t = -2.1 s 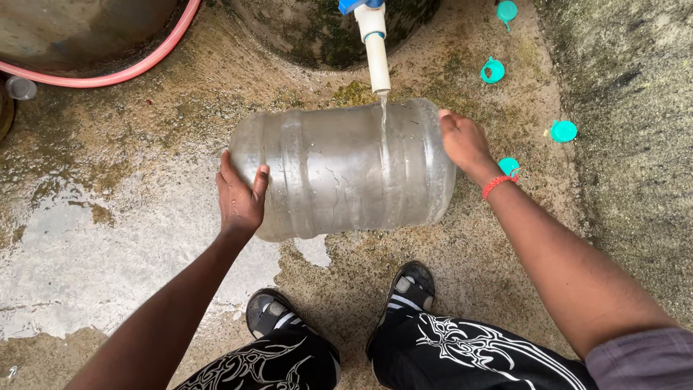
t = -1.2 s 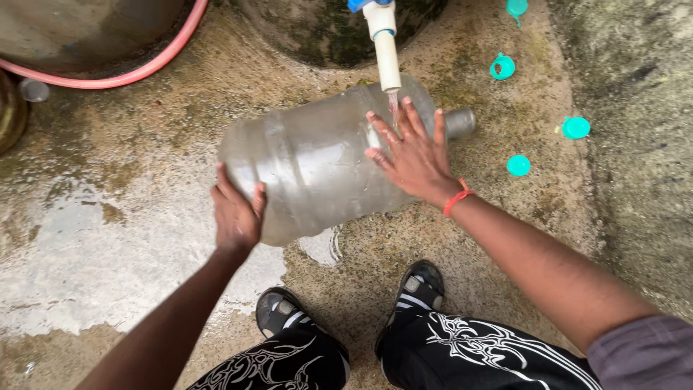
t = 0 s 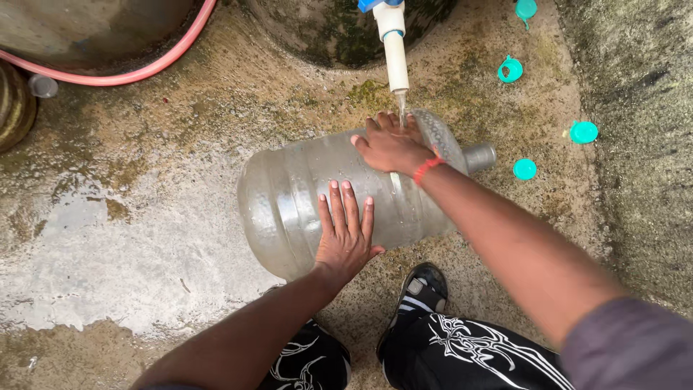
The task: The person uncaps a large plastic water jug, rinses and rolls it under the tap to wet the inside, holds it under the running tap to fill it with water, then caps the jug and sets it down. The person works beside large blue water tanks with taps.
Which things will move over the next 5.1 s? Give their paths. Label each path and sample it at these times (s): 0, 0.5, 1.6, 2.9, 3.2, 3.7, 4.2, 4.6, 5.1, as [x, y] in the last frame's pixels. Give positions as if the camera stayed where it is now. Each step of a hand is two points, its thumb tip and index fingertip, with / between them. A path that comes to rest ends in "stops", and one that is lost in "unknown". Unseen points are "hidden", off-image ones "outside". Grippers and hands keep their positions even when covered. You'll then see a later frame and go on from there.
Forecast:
large clear plastic water jug: [355, 193] [401, 176] [482, 193] [436, 176] [450, 177] [476, 193] [403, 167] [380, 146] [350, 149]
left hand: [383, 249]/[369, 196] [432, 217]/[418, 170] [457, 175]/[434, 140] [367, 209]/[325, 175] [394, 185]/[341, 153] [418, 136]/[380, 119] [340, 147]/[295, 139] [310, 135]/[255, 129] [271, 126]/[234, 115]
right hand: [351, 139]/[368, 116] [436, 150]/[439, 116] [500, 172]/[528, 153] [438, 180]/[455, 144] [454, 190]/[476, 155] [473, 212]/[497, 184] [432, 215]/[432, 176] [338, 187]/[342, 134] [432, 135]/[465, 113]

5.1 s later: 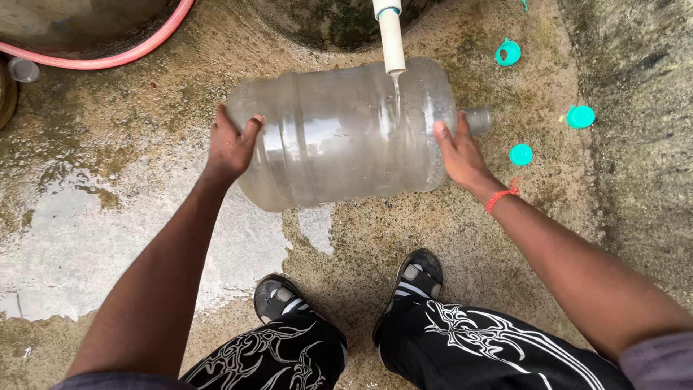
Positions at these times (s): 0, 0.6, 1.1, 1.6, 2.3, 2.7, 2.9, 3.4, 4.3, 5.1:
large clear plastic water jug: [344, 133] [303, 141] [307, 142] [312, 175] [316, 185] [327, 182] [354, 167] [358, 191] [343, 148] [392, 166]
left hand: [263, 109]/[225, 98] [350, 111]/[324, 80] [351, 117]/[324, 85] [362, 184]/[334, 148] [360, 218]/[331, 171] [346, 223]/[335, 123] [370, 209]/[362, 114] [381, 258]/[381, 184] [350, 127]/[341, 99] [382, 117]/[364, 91]
right hand: [428, 118]/[462, 95] [377, 175]/[397, 122] [363, 142]/[388, 91] [364, 140]/[383, 101] [371, 154]/[390, 117] [392, 143]/[406, 109] [422, 136]/[435, 103] [377, 161]/[388, 128] [362, 150]/[378, 109] [424, 133]/[439, 109]

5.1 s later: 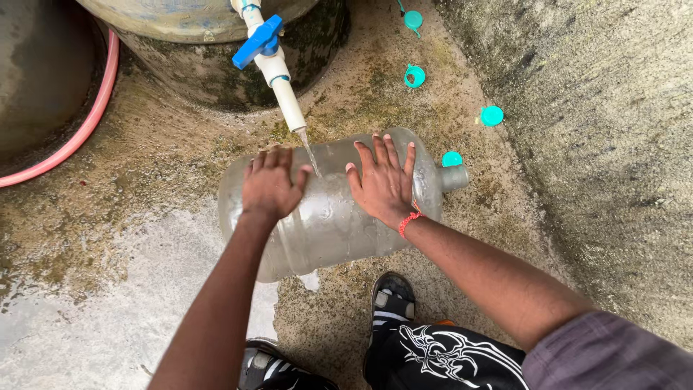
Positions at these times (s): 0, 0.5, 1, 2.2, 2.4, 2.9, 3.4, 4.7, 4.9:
large clear plastic water jug: [334, 204] [333, 202] [338, 218] [328, 188] [327, 187] [309, 195] [240, 220] [252, 260] [250, 258]
left hand: [311, 163]/[290, 142] [354, 174]/[341, 148] [260, 176]/[247, 199] [367, 184]/[352, 146] [315, 159]/[291, 134] [237, 183]/[190, 193] [145, 231]/[113, 231] [315, 232]/[291, 207] [309, 226]/[287, 201]
right hand: [353, 167]/[362, 142] [352, 168]/[360, 144] [361, 201]/[369, 172] [353, 240]/[367, 191] [352, 233]/[366, 182] [363, 219]/[371, 186] [330, 211]/[347, 170] [291, 167]/[297, 155] [292, 165]/[300, 156]

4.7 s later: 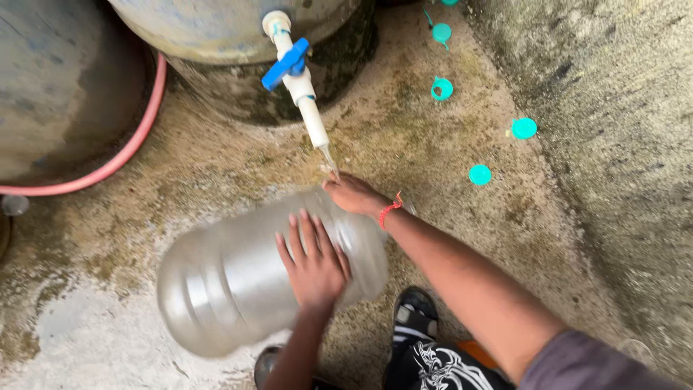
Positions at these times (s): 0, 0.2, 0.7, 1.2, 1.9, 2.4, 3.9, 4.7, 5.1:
large clear plastic water jug: [275, 269] [274, 267] [267, 253] [258, 234] [235, 221] [243, 214] [257, 230] [244, 226] [256, 250]
left hand: [336, 245]/[314, 219] [331, 238]/[311, 213] [316, 211]/[299, 188] [298, 168]/[288, 158] [306, 213]/[286, 180] [303, 161]/[281, 137] [160, 267]/[157, 273] [313, 184]/[282, 159] [334, 240]/[302, 210]
right hand: [315, 180]/[322, 168] [316, 178]/[325, 169] [325, 176]/[334, 157] [321, 216]/[346, 175] [323, 241]/[347, 208] [327, 242]/[349, 198] [359, 222]/[353, 201] [326, 234]/[338, 183] [302, 174]/[324, 150]

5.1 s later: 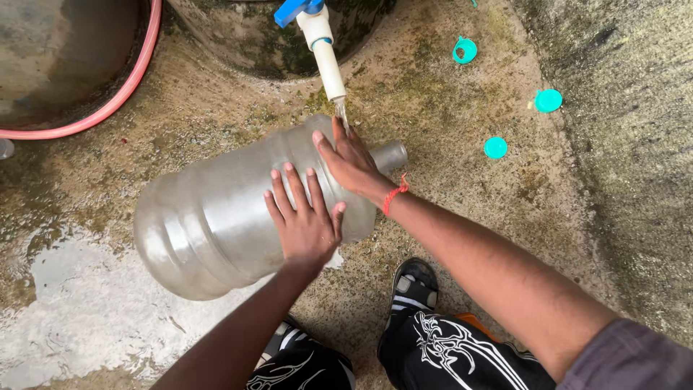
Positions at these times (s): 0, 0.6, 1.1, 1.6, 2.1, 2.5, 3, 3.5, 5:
large clear plastic water jug: [258, 208] [240, 171] [255, 199] [262, 202] [266, 172] [261, 151] [265, 168] [279, 196] [262, 230]
left hand: [341, 203]/[308, 170] [302, 109]/[277, 88] [316, 169]/[285, 130] [194, 258]/[184, 256] [281, 162]/[258, 131] [317, 114]/[285, 82] [324, 155]/[296, 121] [341, 227]/[315, 195] [366, 147]/[347, 145]
right hand: [311, 130]/[334, 106] [317, 209]/[356, 170] [339, 181]/[380, 141] [346, 213]/[376, 158] [363, 172]/[381, 133] [349, 228]/[334, 192] [325, 133]/[332, 92] [413, 131]/[421, 142] [375, 162]/[373, 154]

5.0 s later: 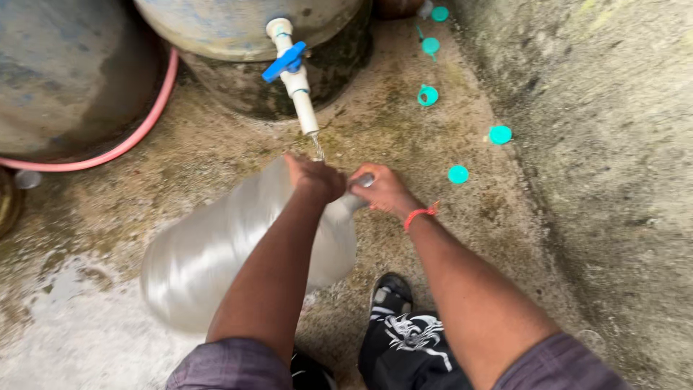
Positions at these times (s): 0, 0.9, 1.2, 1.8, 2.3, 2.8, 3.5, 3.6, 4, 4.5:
large clear plastic water jug: [251, 245] [243, 227] [240, 202] [241, 189] [235, 212] [246, 201] [251, 203] [252, 197] [268, 179] [258, 188]
left hand: [341, 175]/[327, 174] [335, 187]/[319, 174] [332, 188]/[323, 159] [322, 196]/[328, 157] [334, 202]/[327, 176] [341, 202]/[334, 164] [337, 214]/[331, 176] [338, 212]/[335, 176] [345, 215]/[350, 182] [339, 220]/[338, 190]
right hand: [347, 186]/[346, 179] [340, 183]/[352, 175] [342, 165]/[353, 180] [342, 162]/[352, 162] [350, 176]/[354, 197] [352, 165]/[358, 167] [354, 175]/[365, 169] [357, 172]/[366, 174] [377, 178]/[380, 197] [358, 187]/[366, 188]

